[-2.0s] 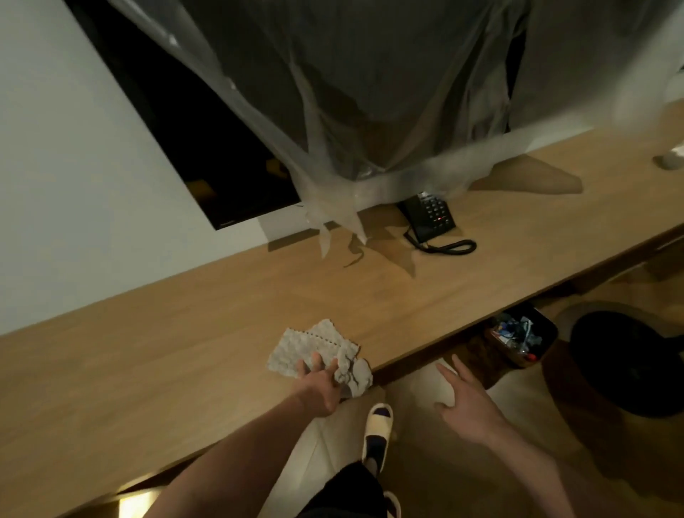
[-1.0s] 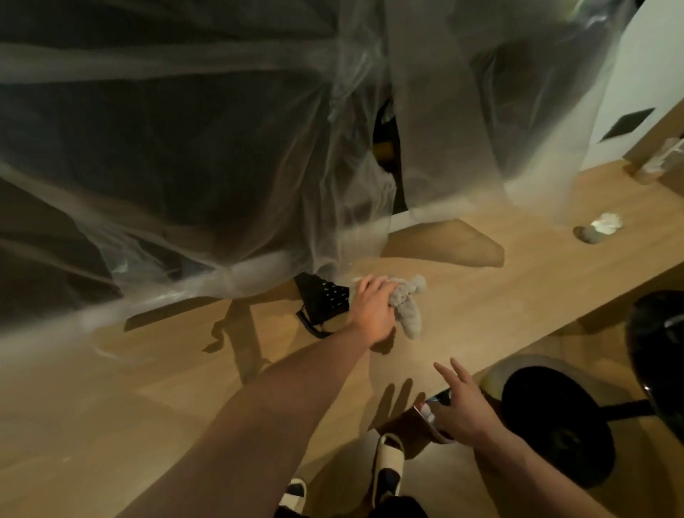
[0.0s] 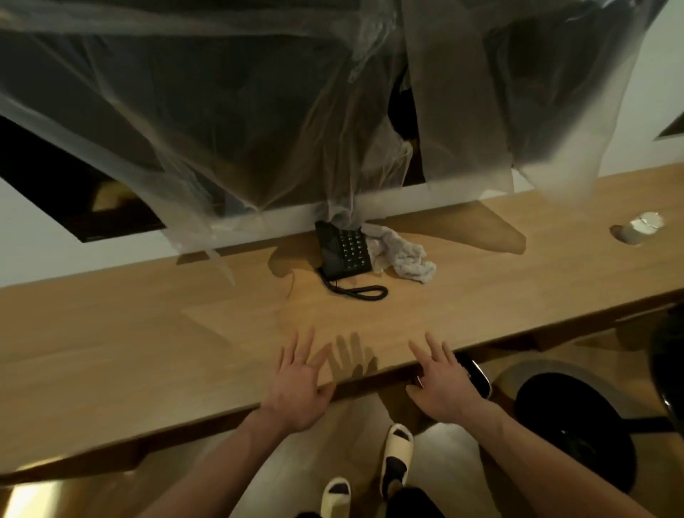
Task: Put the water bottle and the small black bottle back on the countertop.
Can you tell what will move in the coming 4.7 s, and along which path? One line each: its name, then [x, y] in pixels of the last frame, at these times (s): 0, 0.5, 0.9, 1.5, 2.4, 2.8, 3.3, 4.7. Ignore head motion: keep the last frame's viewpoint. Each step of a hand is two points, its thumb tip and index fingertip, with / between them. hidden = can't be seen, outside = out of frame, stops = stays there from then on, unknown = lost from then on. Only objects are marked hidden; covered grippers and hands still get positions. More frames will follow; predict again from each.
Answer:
left hand: [335, 379]/[330, 338] [399, 463]/[387, 403] outside/[588, 495] outside outside outside outside unknown
right hand: [404, 382]/[409, 340] [474, 474]/[490, 415] outside outside outside outside outside outside

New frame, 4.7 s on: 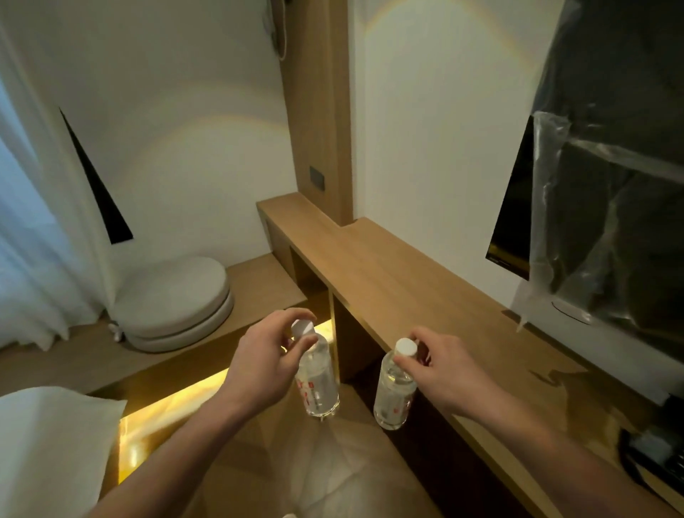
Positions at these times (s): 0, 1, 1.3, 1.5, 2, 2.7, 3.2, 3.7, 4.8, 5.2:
clear water bottle with white cap: [315, 374] [313, 249] [325, 238] [330, 232] [344, 224] [349, 228] [366, 207] [370, 201] stops
clear water bottle with white cap: [395, 388] [353, 259] [362, 250] [364, 244] [363, 234] [367, 243] [375, 220] [380, 209] [374, 205] [374, 205]
left hand: [315, 335]/[315, 314] [314, 224]/[316, 218] [327, 220]/[327, 214] [332, 216]/[332, 210] [346, 210]/[346, 205] [346, 222]/[353, 215] [363, 206]/[365, 198] [371, 198]/[371, 193] [346, 186]/[358, 177] [340, 182]/[353, 170]
right hand: [392, 356]/[398, 347] [350, 233]/[353, 233] [358, 231]/[363, 231] [360, 226]/[365, 226] [362, 218]/[365, 217] [353, 230]/[367, 231] [363, 211]/[376, 210] [371, 202]/[386, 200] [360, 193]/[375, 187] [353, 187]/[369, 176]

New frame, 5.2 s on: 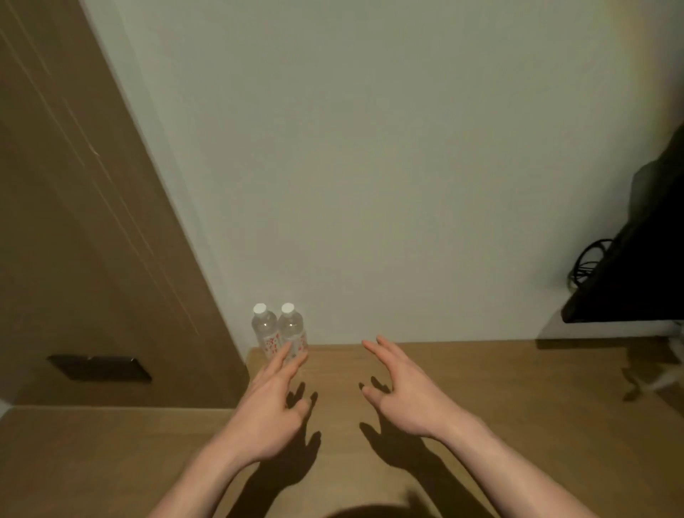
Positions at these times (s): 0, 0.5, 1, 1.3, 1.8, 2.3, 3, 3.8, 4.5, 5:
left hand: [313, 394]/[306, 339] outside/[513, 448] outside outside outside outside outside outside outside outside
right hand: [362, 383]/[362, 332] outside/[622, 488] outside outside outside unknown

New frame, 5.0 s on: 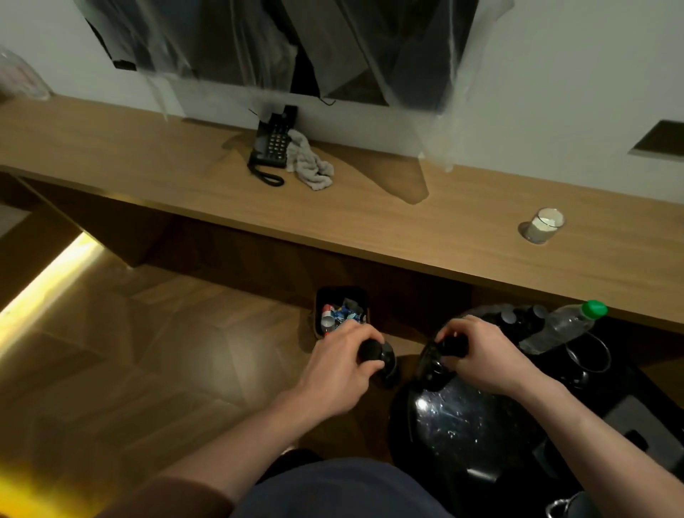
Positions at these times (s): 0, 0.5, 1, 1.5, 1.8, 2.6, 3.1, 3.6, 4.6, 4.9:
small black bottle: [379, 360] [181, 303] [21, 289] outside outside outside outside outside [10, 82] [25, 79]
small black bottle: [440, 361] [241, 293] [84, 273] [63, 217] [18, 173] outside outside outside outside [9, 70]
left hand: [382, 361]/[384, 340] [145, 288]/[147, 264] outside outside outside outside outside outside outside outside
right hand: [444, 359]/[437, 343] [231, 285]/[214, 269] [49, 249]/[25, 233] [32, 200]/[13, 181] outside outside outside outside outside outside

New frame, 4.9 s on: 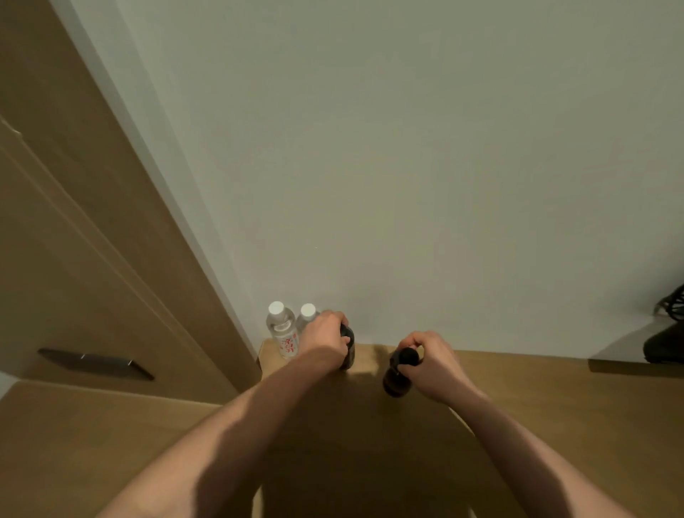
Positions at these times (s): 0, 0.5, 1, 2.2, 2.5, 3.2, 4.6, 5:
small black bottle: [346, 347] [346, 346] [343, 346] [334, 337] stops
small black bottle: [401, 372] [365, 343] [362, 346] [362, 334] stops
left hand: [345, 332]/[345, 322] [338, 330]/[341, 325] [333, 363]/[335, 320] [319, 438]/[300, 378] [360, 476]/[337, 406] outside unknown
right hand: [405, 367]/[402, 356] [369, 332]/[365, 320] [364, 334]/[361, 323] [410, 446]/[420, 387] [468, 493]/[477, 424] outside unknown

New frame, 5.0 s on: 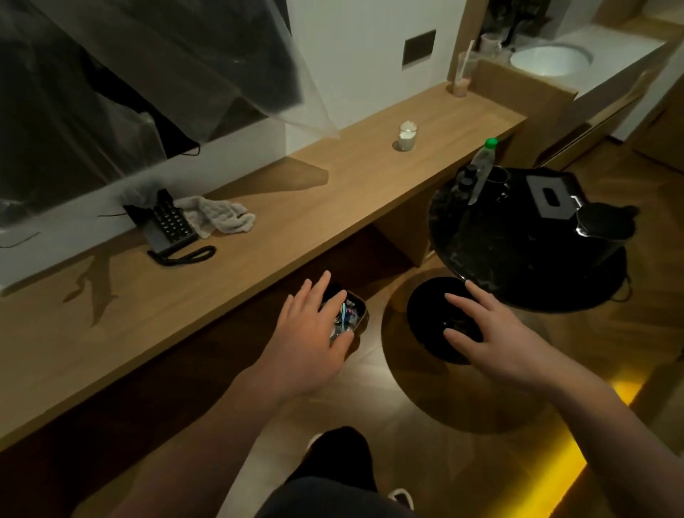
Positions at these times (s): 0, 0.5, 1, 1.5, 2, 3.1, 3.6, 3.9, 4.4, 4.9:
small black bottle: [463, 189] [463, 189] [463, 189] [463, 189] [473, 194] [456, 279] [377, 460] outside outside outside
small black bottle: [469, 176] [469, 176] [469, 176] [469, 176] [482, 184] [497, 234] [422, 364] [351, 405] [164, 400] outside
left hand: [353, 324]/[346, 280] [431, 241]/[435, 211] [474, 199]/[474, 177] [479, 202]/[469, 171] [484, 195]/[478, 176] [471, 258]/[476, 245] [386, 440]/[368, 422] outside/[265, 517] outside outside
right hand: [442, 328]/[445, 288] [520, 263]/[518, 234] [526, 195]/[521, 174] [491, 177]/[473, 151] [493, 185]/[480, 176] [497, 227]/[486, 218] [419, 349]/[404, 345] [337, 404]/[311, 403] [129, 413]/[94, 412] outside

